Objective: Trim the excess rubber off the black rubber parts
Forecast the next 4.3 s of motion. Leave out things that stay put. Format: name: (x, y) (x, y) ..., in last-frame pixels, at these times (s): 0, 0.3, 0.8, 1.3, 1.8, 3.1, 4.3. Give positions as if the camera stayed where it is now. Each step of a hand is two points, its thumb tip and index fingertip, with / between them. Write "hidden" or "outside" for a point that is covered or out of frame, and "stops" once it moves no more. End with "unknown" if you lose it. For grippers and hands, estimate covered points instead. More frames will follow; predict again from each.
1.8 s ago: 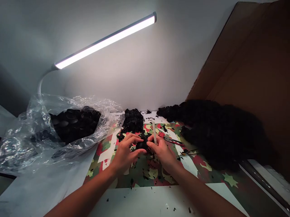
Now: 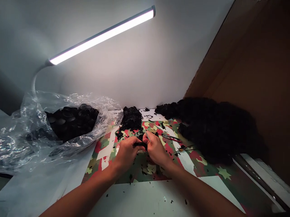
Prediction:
white flat trimming tool: hidden (155, 129) (155, 130) (158, 128) (155, 136) (143, 151) (141, 147)
round black rubber part: (141, 145) (144, 148) (142, 140) (140, 140) (140, 138) (136, 145) (139, 142)
left hand: (141, 146)/(143, 146) (143, 150)/(147, 149) (143, 143)/(141, 141) (139, 138)/(140, 136) (141, 141)/(139, 131) (144, 146)/(142, 148) (139, 147)/(140, 147)
right hand: (147, 142)/(147, 143) (151, 136)/(153, 137) (145, 134)/(146, 143) (145, 135)/(147, 144) (143, 138)/(145, 145) (143, 145)/(139, 147) (149, 143)/(144, 146)

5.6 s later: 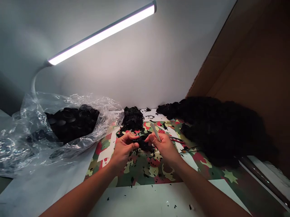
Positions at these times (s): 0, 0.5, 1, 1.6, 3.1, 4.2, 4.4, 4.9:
white flat trimming tool: (155, 132) (157, 131) (153, 138) (167, 154) (176, 143) (161, 160) (159, 160) (165, 154)
round black rubber part: (142, 142) (142, 141) (143, 142) (140, 139) (137, 138) (141, 141) (140, 141) (144, 141)
left hand: (141, 144)/(138, 140) (139, 141)/(141, 137) (143, 144)/(143, 138) (140, 141)/(138, 137) (134, 135)/(137, 132) (144, 148)/(136, 129) (143, 146)/(136, 131) (144, 145)/(142, 137)
right hand: (147, 135)/(147, 142) (146, 139)/(147, 144) (148, 137)/(148, 144) (146, 142)/(148, 146) (157, 129)/(152, 133) (144, 141)/(147, 148) (144, 144)/(144, 150) (146, 140)/(146, 150)

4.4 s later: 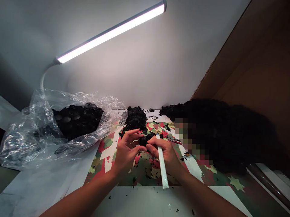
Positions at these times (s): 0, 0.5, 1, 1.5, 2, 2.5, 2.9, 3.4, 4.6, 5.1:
white flat trimming tool: (162, 162) (169, 156) (170, 163) (173, 157) (172, 145) (151, 153) (159, 150) (182, 160) (159, 168) (176, 148)
round black rubber part: hidden hidden hidden hidden hidden (143, 143) (141, 138) (141, 138) (139, 143) (139, 137)
left hand: (146, 146)/(139, 131) (147, 146)/(146, 137) (148, 150)/(148, 138) (147, 145)/(145, 137) (79, 114)/(81, 108) (138, 144)/(146, 136) (139, 142)/(141, 129) (143, 142)/(140, 128) (143, 151)/(146, 130) (142, 142)/(143, 129)
right hand: (147, 145)/(147, 150) (149, 140)/(149, 151) (149, 142)/(150, 152) (152, 138)/(149, 148) (159, 128)/(156, 132) (145, 141)/(145, 142) (151, 137)/(150, 138) (162, 135)/(150, 132) (148, 144)/(145, 146) (158, 133)/(156, 135)

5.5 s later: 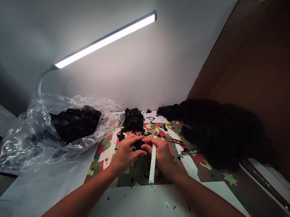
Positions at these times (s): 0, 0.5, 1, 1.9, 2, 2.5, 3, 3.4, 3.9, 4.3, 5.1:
white flat trimming tool: (153, 161) (153, 160) (148, 164) (153, 152) (155, 151) (149, 162) (156, 157) (148, 163) (147, 161) (160, 140) (164, 153)
round black rubber part: (139, 145) (141, 146) (138, 148) (141, 143) (140, 143) (140, 140) (139, 143) (140, 147) (141, 149) (145, 151) (142, 141)
left hand: (145, 149)/(145, 138) (143, 153)/(144, 143) (145, 150)/(141, 152) (145, 149)/(140, 143) (144, 148)/(141, 140) (144, 145)/(139, 141) (143, 146)/(141, 147) (141, 149)/(143, 153) (144, 151)/(147, 151) (143, 150)/(148, 150) (143, 146)/(142, 137)
right hand: (142, 144)/(141, 143) (145, 143)/(146, 148) (140, 147)/(140, 149) (147, 137)/(147, 141) (147, 137)/(145, 142) (142, 144)/(143, 149) (148, 141)/(148, 141) (140, 148)/(138, 143) (147, 147)/(145, 150) (156, 137)/(157, 139) (145, 139)/(146, 147)

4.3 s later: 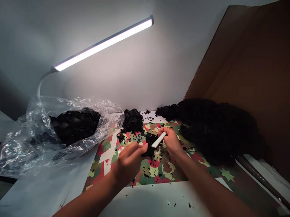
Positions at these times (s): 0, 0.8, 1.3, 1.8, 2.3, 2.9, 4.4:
white flat trimming tool: (159, 140) (163, 152) (179, 156) (168, 152) (164, 157) (159, 140) (158, 137)
round black rubber part: (145, 151) (142, 141) stops
left hand: (143, 149)/(148, 150) (143, 145)/(142, 137) (140, 142)/(141, 141) (140, 142)/(142, 140) (141, 144)/(142, 141) (144, 147)/(142, 139) (145, 149)/(142, 137)
right hand: (155, 137)/(156, 138) (145, 139)/(146, 147) (159, 130)/(148, 126) (146, 144)/(148, 148) (148, 140)/(146, 143) (144, 140)/(146, 146) (143, 141)/(143, 146)

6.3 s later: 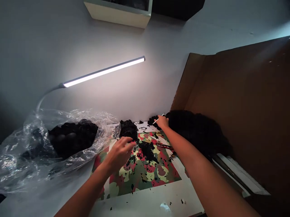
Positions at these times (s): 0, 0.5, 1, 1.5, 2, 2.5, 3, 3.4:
white flat trimming tool: (158, 119) (172, 104) (156, 128) (147, 142) (150, 146) (153, 151) (151, 156) (151, 161)
black molded rubber sheet: (155, 122) (165, 113) (154, 149) (149, 157) (147, 155) (146, 158) (146, 160) (145, 162)
clump of black rubber scraps: (147, 150) (145, 140) (132, 128) hidden hidden hidden hidden hidden
left hand: (130, 147)/(137, 145) (148, 146)/(151, 145) (136, 119)/(135, 117) (138, 142)/(136, 139) (136, 143)/(134, 141) (138, 147)/(135, 138) (138, 148)/(133, 144) (137, 149)/(135, 145)
right hand: (155, 117)/(157, 115) (165, 100)/(168, 100) (146, 128)/(146, 129) (138, 142)/(139, 138) (153, 129)/(146, 128) (141, 145)/(143, 149) (140, 149)/(140, 151) (141, 148)/(134, 148)

